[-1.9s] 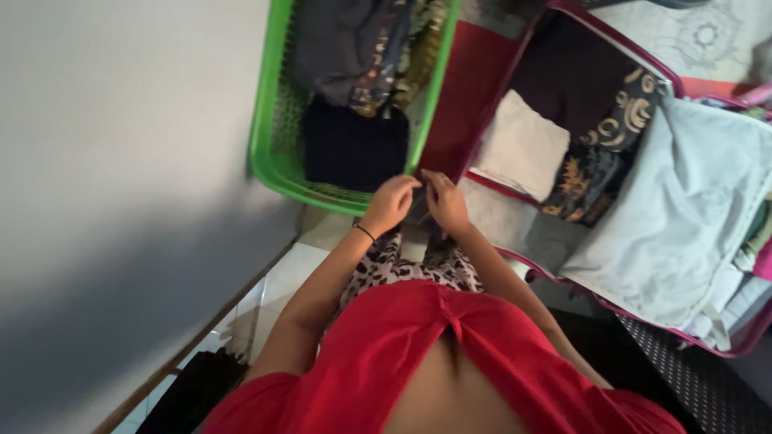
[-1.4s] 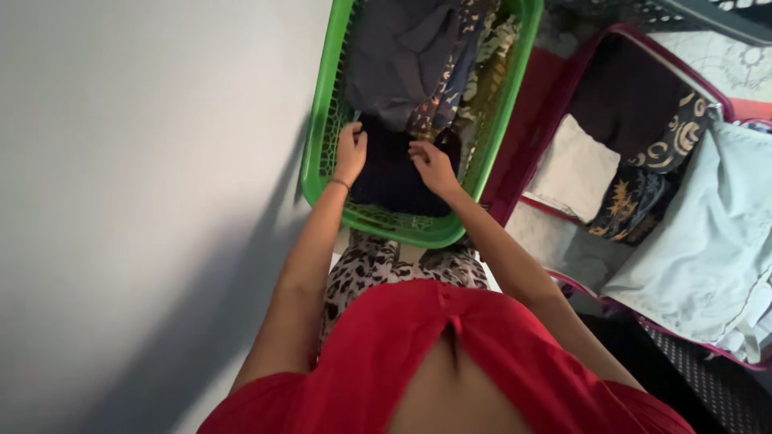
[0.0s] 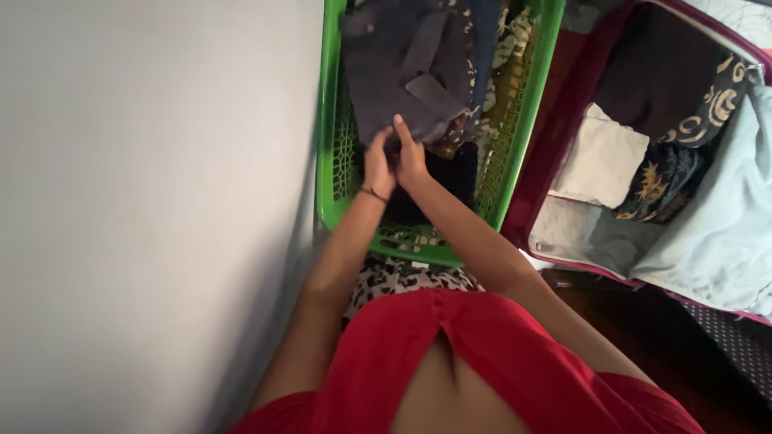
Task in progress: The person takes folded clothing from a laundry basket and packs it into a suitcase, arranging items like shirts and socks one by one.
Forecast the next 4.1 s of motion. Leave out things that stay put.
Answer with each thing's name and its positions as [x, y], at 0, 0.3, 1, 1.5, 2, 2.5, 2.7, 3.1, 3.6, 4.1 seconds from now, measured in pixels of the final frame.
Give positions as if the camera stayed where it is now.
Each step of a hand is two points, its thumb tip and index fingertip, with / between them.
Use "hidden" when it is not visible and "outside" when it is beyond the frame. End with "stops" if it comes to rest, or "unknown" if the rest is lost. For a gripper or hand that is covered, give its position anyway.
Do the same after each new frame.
dark gray folded collared shirt with patterned garment: [404, 72] [411, 100] [489, 205] [597, 256] [648, 260] [606, 263] [604, 258] [608, 260] [585, 253] [598, 253]
left hand: [385, 130]/[393, 128] [352, 156]/[396, 146] [445, 189]/[443, 176] [580, 251]/[586, 228] [624, 261]/[630, 252] [583, 255]/[579, 241] [581, 244]/[581, 220] [594, 282]/[620, 245] [562, 241]/[567, 224] [574, 242]/[577, 226]
right hand: [399, 122]/[394, 124] [420, 145]/[424, 134] [537, 263]/[534, 241] [649, 300]/[637, 282] [692, 290]/[697, 272] [651, 280]/[640, 274] [647, 263]/[642, 256] [642, 259]/[648, 255] [624, 250]/[622, 244] [622, 278]/[644, 251]

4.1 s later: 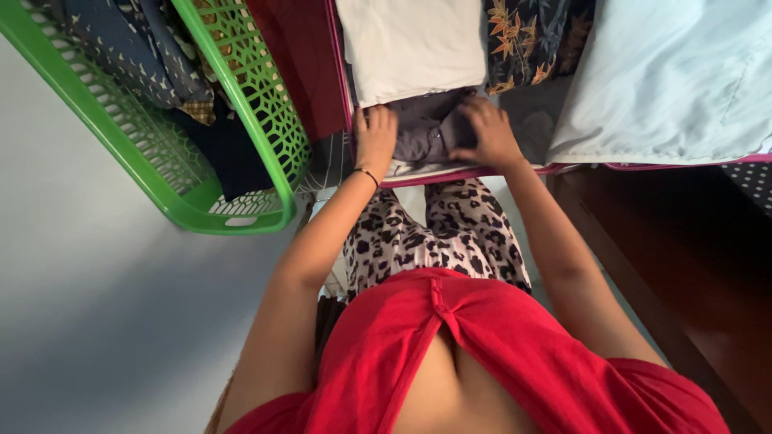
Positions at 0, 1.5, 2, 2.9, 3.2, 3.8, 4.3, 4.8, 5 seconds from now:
dark gray folded collared shirt with patterned garment: [422, 129] [433, 132] [442, 128] [447, 111] stops
blue batik folded shirt: [135, 51] [135, 51] [135, 51] [135, 51] [135, 51] [135, 51] [135, 51] [135, 51] [123, 37]
left hand: [388, 129]/[386, 108] [434, 145]/[378, 116] [440, 149]/[400, 104] [440, 159]/[466, 108] [454, 137]/[447, 94] [418, 157]/[413, 136] [235, 161]/[244, 150] [165, 146]/[177, 138] [165, 135]/[172, 127]
right hand: [456, 149]/[469, 103] [469, 110]/[490, 91] [458, 138]/[495, 102] [463, 123]/[502, 94] [458, 131]/[487, 97] [418, 155]/[421, 123] [244, 156]/[236, 141] [184, 78]/[180, 45] [174, 59]/[187, 28]

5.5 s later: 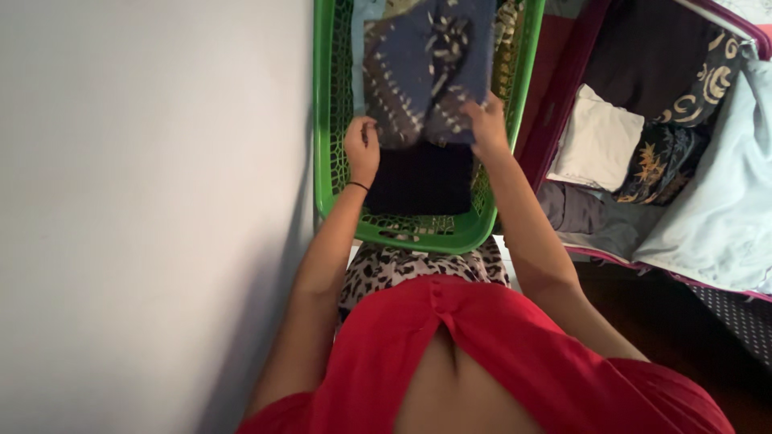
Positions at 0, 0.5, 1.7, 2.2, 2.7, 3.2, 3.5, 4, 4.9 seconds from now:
blue batik folded shirt: [428, 72] [431, 120] [396, 134] [442, 159] [556, 240] [578, 236] [586, 217] [590, 219] [581, 219]
left hand: [371, 125]/[375, 123] [408, 150]/[429, 153] [396, 149]/[392, 143] [435, 173]/[434, 152] [572, 215]/[577, 177] [580, 211]/[576, 190] [580, 206]/[574, 180] [606, 235]/[595, 194] [583, 244]/[580, 189]
right hand: [465, 104]/[468, 90] [453, 178]/[456, 158] [415, 148]/[417, 113] [470, 174]/[475, 148] [594, 251]/[585, 224] [642, 270]/[638, 233] [643, 227]/[649, 211] [633, 218]/[650, 209] [598, 237]/[626, 213]

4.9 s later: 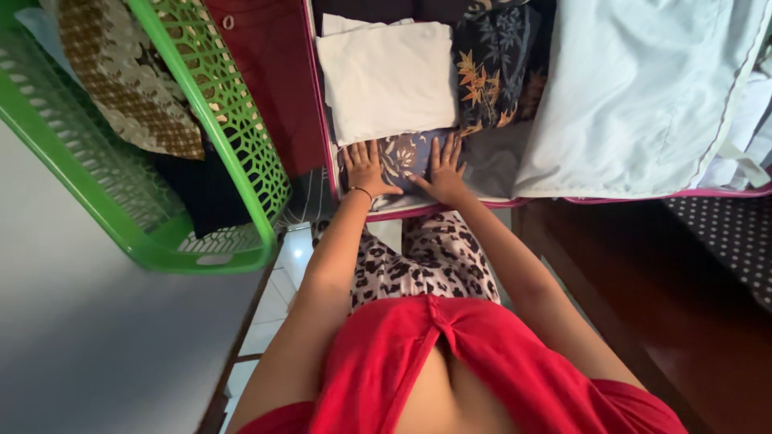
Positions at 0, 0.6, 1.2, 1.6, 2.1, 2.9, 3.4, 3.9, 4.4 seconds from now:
blue batik folded shirt: [405, 163] [415, 156] [390, 127] stops
blue plastic laundry basket: hidden hidden hidden outside outside outside outside [84, 11] [77, 123]
left hand: [400, 194]/[369, 137] [411, 193]/[379, 137] [379, 154]/[366, 127] outside outside outside [66, 41]/outside [13, 261]/outside [107, 309]/[102, 314]
right hand: [412, 181]/[439, 141] [447, 135]/[458, 129] [423, 107]/[436, 91] outside outside outside outside outside outside

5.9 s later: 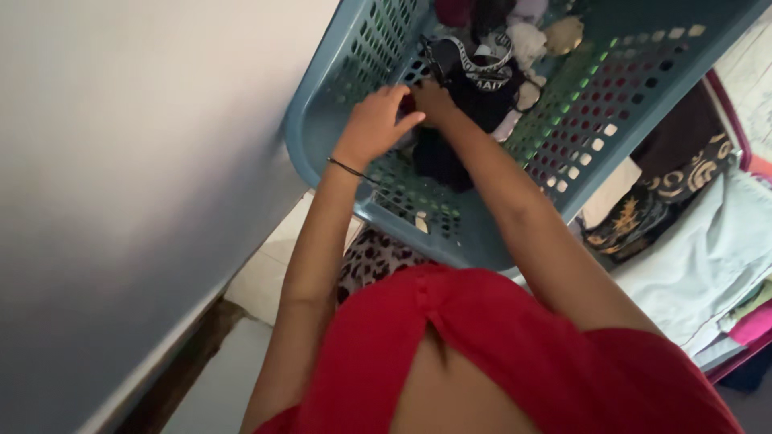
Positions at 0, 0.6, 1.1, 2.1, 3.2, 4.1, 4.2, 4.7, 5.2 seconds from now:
red rolled socks: [408, 105] [416, 108] [597, 236] [559, 282] [543, 243] stops
periwinkle blue rolled socks: [430, 154] [430, 154] [430, 154] [430, 154] [430, 154] [430, 154] [431, 151] [436, 135] [442, 115]
left hand: [420, 118]/[404, 92] [423, 119]/[409, 79] [544, 220]/[562, 170] [515, 282]/[530, 265] [585, 297]/[598, 286] [388, 84]/[377, 60] [392, 84]/[381, 62] [388, 93]/[380, 68] [447, 137]/[440, 85]
right hand: [409, 115]/[409, 93] [413, 137]/[416, 103] [541, 234]/[577, 186] [538, 276]/[559, 285] [572, 286]/[588, 277] [380, 105]/[374, 93] [364, 102]/[358, 86] [354, 115]/[350, 88] [432, 143]/[461, 97]

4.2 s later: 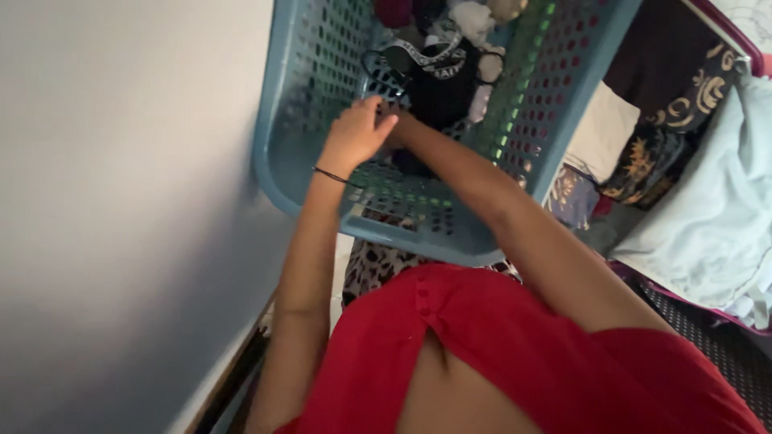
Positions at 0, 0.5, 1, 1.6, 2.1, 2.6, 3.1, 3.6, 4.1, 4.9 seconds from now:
periwinkle blue rolled socks: [388, 149] [407, 142] [435, 131] [598, 240] [572, 235] [566, 234] [578, 232] [578, 232] hidden hidden
maroon rolled socks: [393, 11] [393, 11] [393, 11] [393, 11] [393, 11] [393, 11] [393, 11] [393, 11] [393, 11] [367, 15]
left hand: [393, 118]/[377, 100] [393, 126]/[378, 106] [461, 155]/[439, 108] [629, 280]/[635, 244] [578, 258]/[577, 244] [570, 258]/[570, 246] [625, 240]/[637, 220] [515, 151]/[518, 131] [378, 57]/[371, 48] [379, 30]/outside
right hand: [373, 135]/[363, 121] [367, 150]/[356, 126] [448, 164]/[463, 113] [608, 255]/[641, 241] [575, 244]/[594, 235] [573, 246]/[582, 230] [634, 238]/[646, 228] [532, 146]/[531, 134] [443, 43]/[443, 31] [408, 18]/outside

